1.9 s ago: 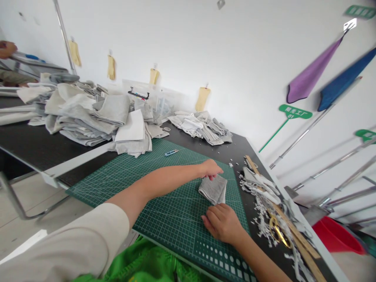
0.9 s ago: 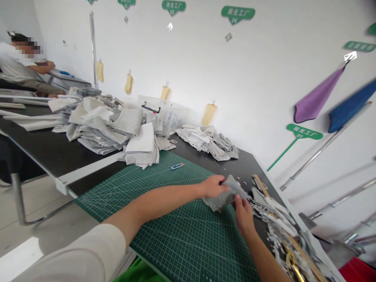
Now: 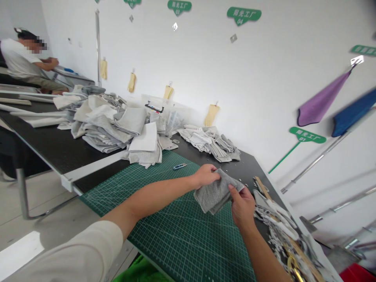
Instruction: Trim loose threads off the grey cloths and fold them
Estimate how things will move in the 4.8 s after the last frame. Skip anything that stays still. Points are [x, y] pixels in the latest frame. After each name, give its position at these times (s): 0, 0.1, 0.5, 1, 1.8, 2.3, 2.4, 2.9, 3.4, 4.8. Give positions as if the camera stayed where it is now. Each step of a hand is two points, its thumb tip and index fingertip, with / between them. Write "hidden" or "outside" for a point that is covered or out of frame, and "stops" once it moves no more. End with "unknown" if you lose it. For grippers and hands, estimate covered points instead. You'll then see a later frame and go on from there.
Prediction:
folded grey cloth: [218, 193] [217, 194] [220, 203] [222, 199] [219, 207] [235, 195] [237, 195] [233, 185] [224, 178] [222, 194]
left hand: [220, 178]/[220, 174] [221, 179]/[221, 171] [225, 187]/[228, 181] [228, 183]/[228, 182] [226, 191]/[225, 187] [226, 210]/[230, 201] [228, 207]/[228, 202] [219, 182]/[218, 180] [215, 163]/[216, 160] [213, 187]/[214, 184]
right hand: [230, 187]/[231, 182] [230, 186]/[230, 182] [232, 187]/[230, 182] [235, 187]/[230, 192] [231, 193]/[228, 189] [254, 191]/[250, 187] [256, 190]/[251, 186] [252, 191]/[253, 188] [226, 194]/[227, 190] [234, 192]/[232, 192]

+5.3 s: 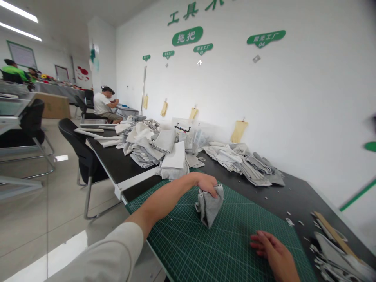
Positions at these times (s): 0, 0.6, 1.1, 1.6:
folded grey cloth: [210, 204] [181, 144] [183, 152] [183, 152]
left hand: [215, 199]/[214, 198] [189, 144]/[188, 145] [184, 157]/[172, 152] [211, 196]/[213, 186]

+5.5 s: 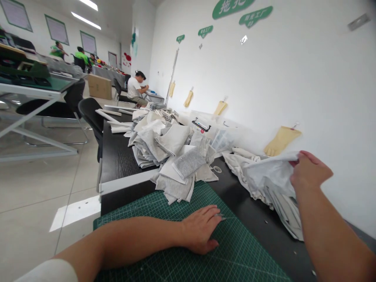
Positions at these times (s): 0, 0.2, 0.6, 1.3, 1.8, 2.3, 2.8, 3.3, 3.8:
pale whitish-grey cloth: [271, 174] [283, 173] [287, 203] outside outside hidden hidden hidden hidden
left hand: [217, 248]/[223, 218] [215, 246]/[222, 218] [213, 245]/[222, 221] outside outside unknown
right hand: [300, 154]/[301, 150] [345, 140]/[347, 135] unknown

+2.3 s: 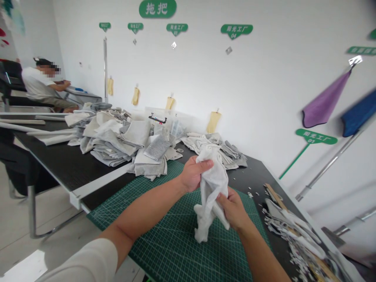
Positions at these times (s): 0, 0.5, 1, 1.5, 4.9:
pale whitish-grey cloth: [212, 190] [228, 186] [238, 201] [239, 210] [205, 204]
left hand: [211, 160]/[215, 165] [210, 150]/[212, 151] [205, 155]/[207, 155] [206, 159]/[204, 156] [210, 175]/[215, 153]
right hand: [216, 191]/[211, 187] [259, 175]/[261, 171] [281, 181]/[286, 181] unknown

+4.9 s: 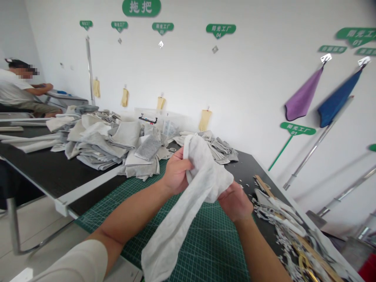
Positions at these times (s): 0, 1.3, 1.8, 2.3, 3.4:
pale whitish-grey cloth: [191, 196] hidden [238, 214] [224, 218] [207, 234]
left hand: [194, 168]/[199, 147] [219, 181]/[225, 174] [221, 188]/[205, 198] [216, 179]/[230, 179] [213, 203]/[222, 192]

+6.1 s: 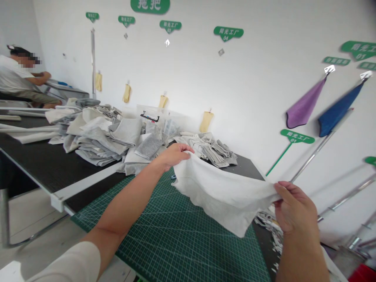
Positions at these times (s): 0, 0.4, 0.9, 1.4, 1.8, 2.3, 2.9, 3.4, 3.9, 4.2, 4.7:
pale whitish-grey cloth: [223, 193] [218, 183] [220, 190] [225, 202] [220, 190] [223, 196] [218, 200] [219, 195] [220, 202] [214, 205] [214, 217]
left hand: [189, 158]/[194, 154] [180, 151]/[181, 153] [185, 164]/[186, 162] [188, 164]/[189, 168] [185, 160]/[185, 159] [185, 157]/[184, 158] [192, 154]/[194, 150] [188, 147]/[189, 146] [196, 154]/[199, 151] [214, 177]/[218, 177] [216, 199]/[232, 179]

